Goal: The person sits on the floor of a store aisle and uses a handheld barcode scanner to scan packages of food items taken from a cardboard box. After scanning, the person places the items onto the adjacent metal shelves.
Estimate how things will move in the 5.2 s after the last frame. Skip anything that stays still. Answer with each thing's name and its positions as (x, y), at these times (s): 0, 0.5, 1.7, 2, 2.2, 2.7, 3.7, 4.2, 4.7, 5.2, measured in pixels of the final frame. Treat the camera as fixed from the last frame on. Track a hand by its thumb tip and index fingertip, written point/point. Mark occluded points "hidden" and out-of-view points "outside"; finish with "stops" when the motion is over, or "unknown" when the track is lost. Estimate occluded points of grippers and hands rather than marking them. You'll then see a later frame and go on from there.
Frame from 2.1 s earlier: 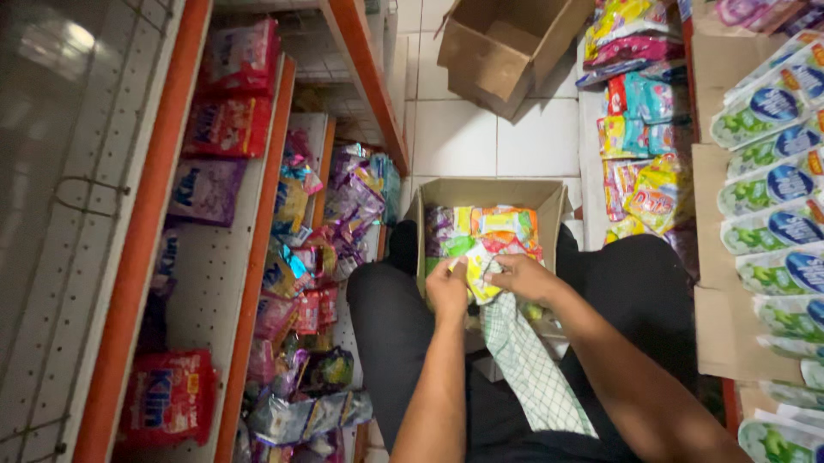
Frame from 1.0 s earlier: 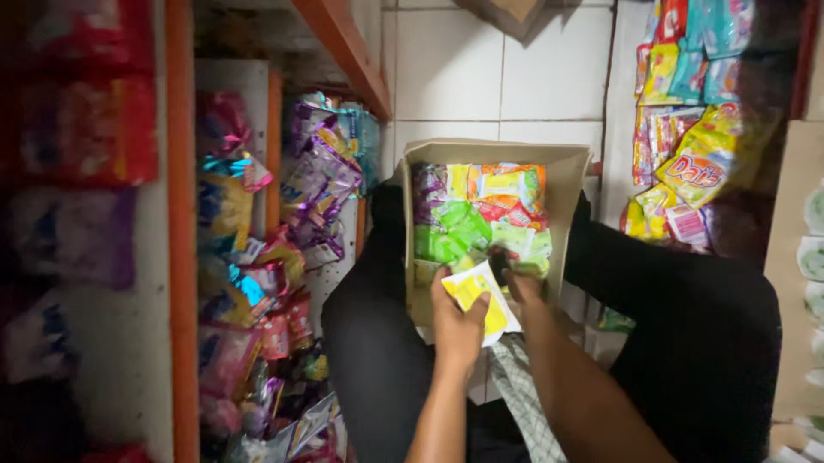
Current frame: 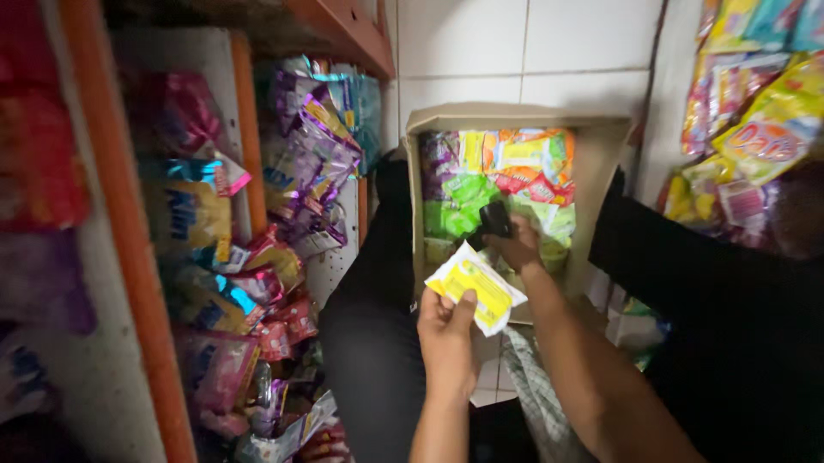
yellow and white soap packet: (476, 288) (507, 317) (486, 314) (483, 315) (479, 308) (478, 308) outside hidden hidden hidden
black handheld barcode scanner: (493, 223) (579, 232) (528, 245) (529, 242) (540, 218) (537, 286) (490, 253) stops
left hand: (471, 298)/(462, 280) (505, 317)/(490, 269) (513, 327)/(489, 280) (514, 328)/(491, 282) (498, 317)/(473, 279) (487, 313)/(474, 278) outside unknown
right hand: (484, 236)/(499, 219) (592, 297)/(600, 228) (548, 344)/(552, 320) (549, 345)/(553, 306) (560, 315)/(566, 276) (565, 327)/(560, 319) (526, 413)/(504, 361) unknown

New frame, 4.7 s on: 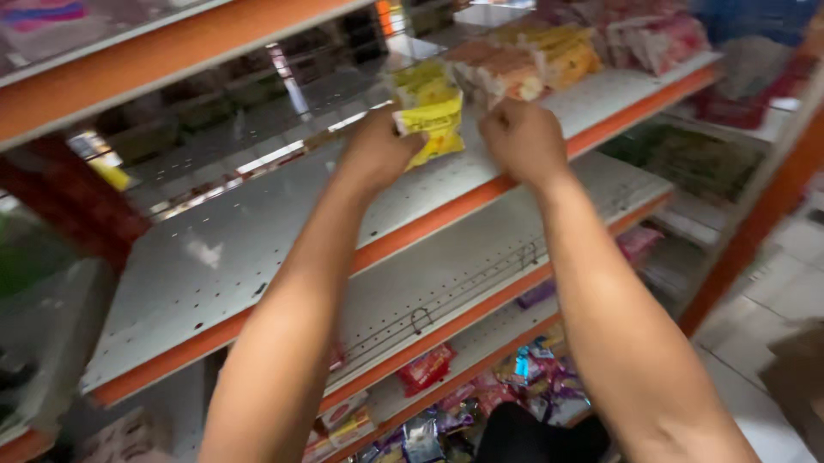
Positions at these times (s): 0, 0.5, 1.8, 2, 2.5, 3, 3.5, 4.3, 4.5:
yellow and white soap packet: (431, 129) (458, 64) (517, 111) hidden hidden hidden hidden hidden hidden
left hand: (428, 135)/(419, 117) (446, 88)/(435, 72) (622, 281)/(622, 278) (672, 445)/(680, 461) outside outside outside outside outside
right hand: (482, 116)/(487, 120) (468, 113)/(496, 112) (699, 331)/(691, 347) outside outside outside outside outside outside

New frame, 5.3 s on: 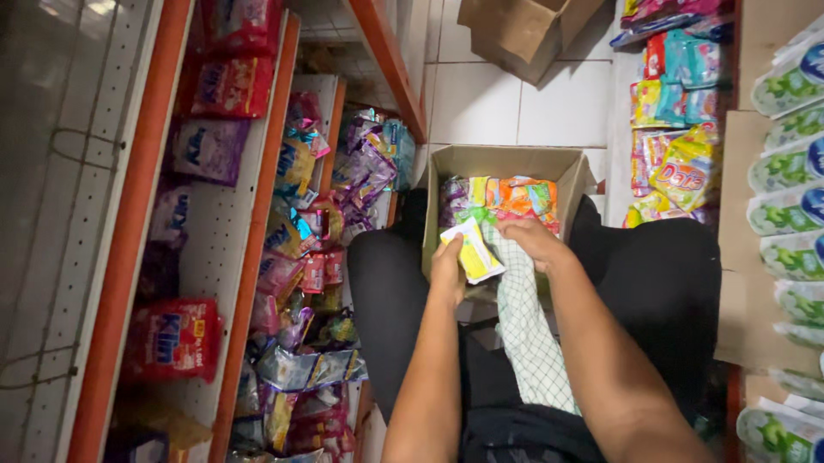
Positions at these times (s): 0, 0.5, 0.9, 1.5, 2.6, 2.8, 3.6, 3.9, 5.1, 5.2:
white checkered cloth: (528, 328) (527, 334) (523, 324) (527, 334) (528, 340) (525, 338) (523, 344) stops
yellow and white soap packet: (472, 251) (480, 263) (476, 259) (475, 255) (486, 259) (485, 257) (494, 260) (489, 262) stops
left hand: (460, 236)/(468, 232) (471, 240)/(482, 241) (468, 236)/(478, 238) (464, 237)/(474, 235) (482, 240)/(489, 242) (485, 238)/(490, 240) (498, 254)/(495, 242) stops
right hand: (504, 234)/(491, 232) (511, 214)/(505, 213) (512, 214)/(508, 216) (531, 206)/(527, 205) (489, 235)/(495, 225) (494, 235)/(507, 252) (496, 221)/(502, 234) (494, 232)/(496, 240) (495, 236)/(493, 243) (491, 240)/(503, 248)

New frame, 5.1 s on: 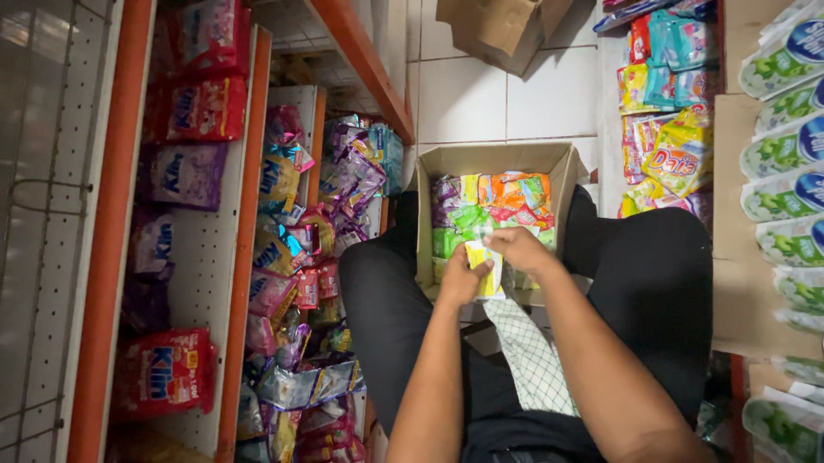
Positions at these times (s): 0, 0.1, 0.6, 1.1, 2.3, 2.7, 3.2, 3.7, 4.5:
white checkered cloth: (523, 350) (522, 349) (522, 349) (525, 345) (523, 343) (522, 331) stops
yellow and white soap packet: (484, 270) (485, 272) (487, 271) (489, 270) (480, 263) (474, 254) (453, 238) (478, 241) (481, 246)
left hand: (492, 263)/(483, 248) (492, 265)/(483, 250) (495, 265)/(483, 246) (495, 265)/(484, 244) (478, 252)/(478, 243) (468, 244)/(468, 240) (445, 238)/(439, 227) (470, 244)/(464, 234) (478, 248)/(471, 238)
right hand: (486, 240)/(486, 247) (483, 245)/(496, 251) (486, 233)/(494, 253) (491, 235)/(487, 241) (484, 236)/(485, 237) (511, 206)/(502, 217) (482, 234)/(482, 240) (507, 206)/(499, 221) (499, 222)/(500, 225)

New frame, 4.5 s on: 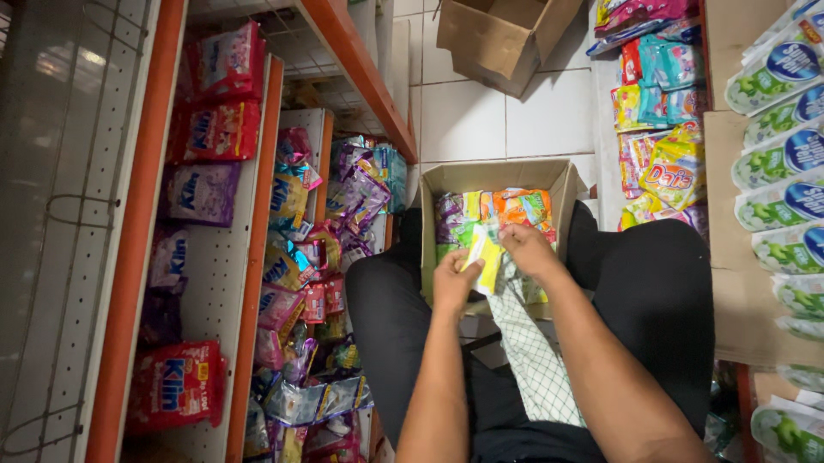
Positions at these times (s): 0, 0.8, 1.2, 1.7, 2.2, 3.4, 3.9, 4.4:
right hand: (500, 237)/(501, 240) (495, 249)/(486, 245) (494, 242)/(492, 239) (486, 244)/(488, 252) (495, 234)/(490, 241) (484, 244)/(486, 253) (490, 244)/(490, 249) (488, 251)/(487, 250)

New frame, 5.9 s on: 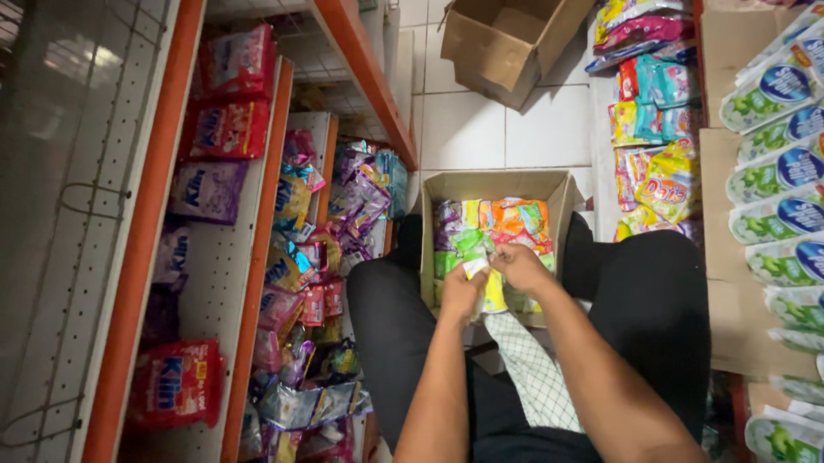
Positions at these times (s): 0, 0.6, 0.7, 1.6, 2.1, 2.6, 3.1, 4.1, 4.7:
left hand: (487, 272)/(487, 268) (487, 274)/(490, 271) (488, 274)/(491, 270) (484, 271)/(488, 268) (500, 279)/(495, 266) (506, 288)/(495, 272) (507, 290)/(499, 278) (486, 268)/(487, 264) (482, 270)/(484, 270)
right hand: (491, 262)/(493, 266) (486, 263)/(496, 273) (488, 255)/(491, 263) (499, 257)/(496, 259) (507, 236)/(500, 247) (495, 254)/(495, 258) (496, 249)/(501, 259) (495, 259)/(493, 254) (501, 252)/(499, 246)

